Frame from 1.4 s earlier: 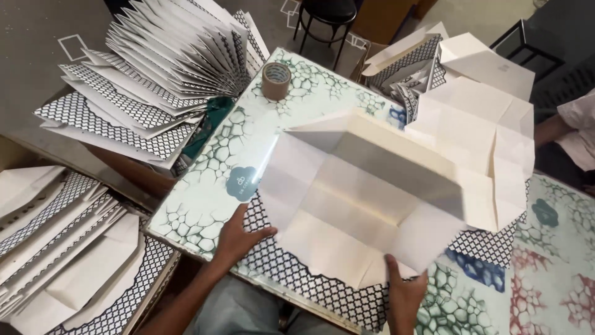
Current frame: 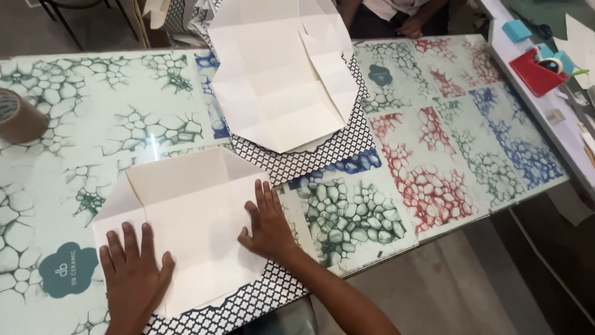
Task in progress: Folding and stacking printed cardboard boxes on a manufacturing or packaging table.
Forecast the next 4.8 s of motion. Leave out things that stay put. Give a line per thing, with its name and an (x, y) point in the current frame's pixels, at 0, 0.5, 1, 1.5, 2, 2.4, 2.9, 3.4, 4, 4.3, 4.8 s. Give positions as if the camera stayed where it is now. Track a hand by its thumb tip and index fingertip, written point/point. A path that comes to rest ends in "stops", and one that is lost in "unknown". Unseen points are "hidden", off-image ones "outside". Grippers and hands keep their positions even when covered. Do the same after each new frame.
stack of black-and-white patterned folded paper boxes with white flaps: (197, 246) (200, 248) (200, 251) (216, 227) (231, 213) (219, 221) (217, 218) outside outside outside outside
left hand: (168, 255)/(146, 226) (169, 257)/(147, 228) (169, 257)/(142, 231) (195, 284)/(155, 260) (177, 310)/(126, 297) (160, 333)/(124, 320) (163, 331)/(136, 314) outside outside outside outside
right hand: (245, 228)/(247, 200) (243, 233)/(242, 193) (240, 232)/(239, 194) (249, 217)/(249, 184) (257, 211)/(258, 180) (260, 206)/(266, 182) (256, 194)/(268, 174) (261, 200)/(263, 192) (251, 219)/(252, 211) (250, 220)/(250, 213) (239, 230)/(240, 222)

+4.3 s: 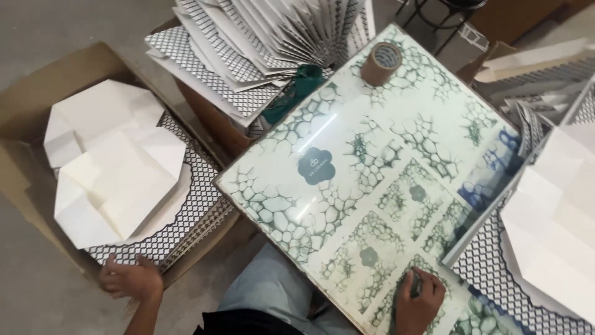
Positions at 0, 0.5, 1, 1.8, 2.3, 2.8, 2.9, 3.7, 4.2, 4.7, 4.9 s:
left hand: (141, 258)/(112, 261) (242, 221)/(231, 216) (346, 264)/(349, 242) (345, 264)/(346, 241) (341, 262)/(342, 240) (338, 260)/(340, 239) (338, 260)/(340, 239) (338, 261)/(339, 240) (339, 262)/(341, 240) stops

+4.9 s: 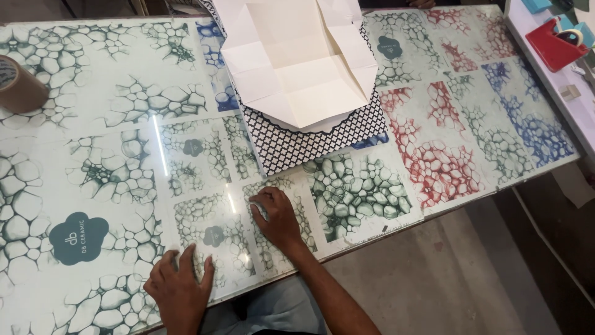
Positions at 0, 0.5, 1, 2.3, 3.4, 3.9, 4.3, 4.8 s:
left hand: (208, 262)/(190, 248) (301, 323)/(281, 285) unknown
right hand: (252, 208)/(252, 200) (254, 203)/(254, 197) (256, 204)/(257, 198) (254, 204)/(255, 196) (252, 207)/(252, 198) (249, 210)/(250, 195) (212, 205)/(213, 174) (203, 203)/(201, 175)

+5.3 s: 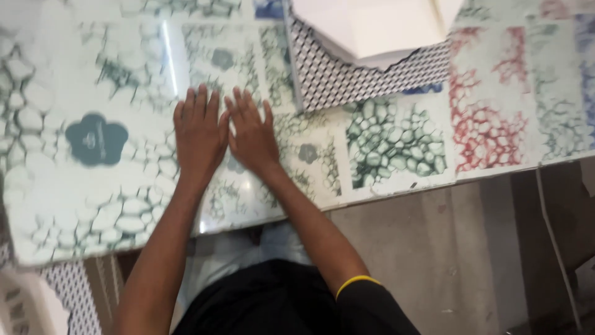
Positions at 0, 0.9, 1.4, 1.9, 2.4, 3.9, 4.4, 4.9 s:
left hand: (228, 113)/(216, 91) (227, 123)/(213, 100) (227, 139)/(213, 114) (227, 149)/(214, 124) (226, 149)/(213, 124) (231, 149)/(220, 125) stops
right hand: (228, 127)/(230, 96) (230, 132)/(230, 104) (229, 135)/(230, 108) stops

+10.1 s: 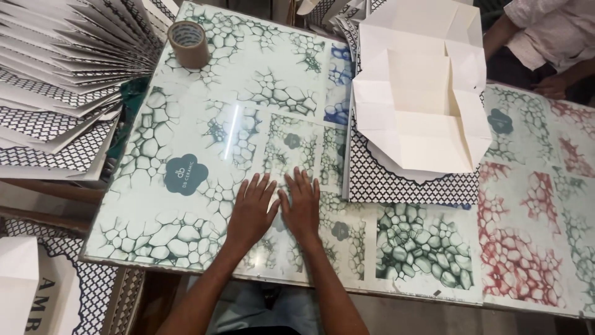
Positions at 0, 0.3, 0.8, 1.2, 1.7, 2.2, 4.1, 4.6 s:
right hand: (280, 191)/(286, 175) (284, 188)/(286, 173) (283, 189)/(289, 172) (285, 189)/(289, 177) (286, 190)/(289, 178) (287, 189)/(289, 178) outside/(261, 327) (261, 319)/(261, 309)

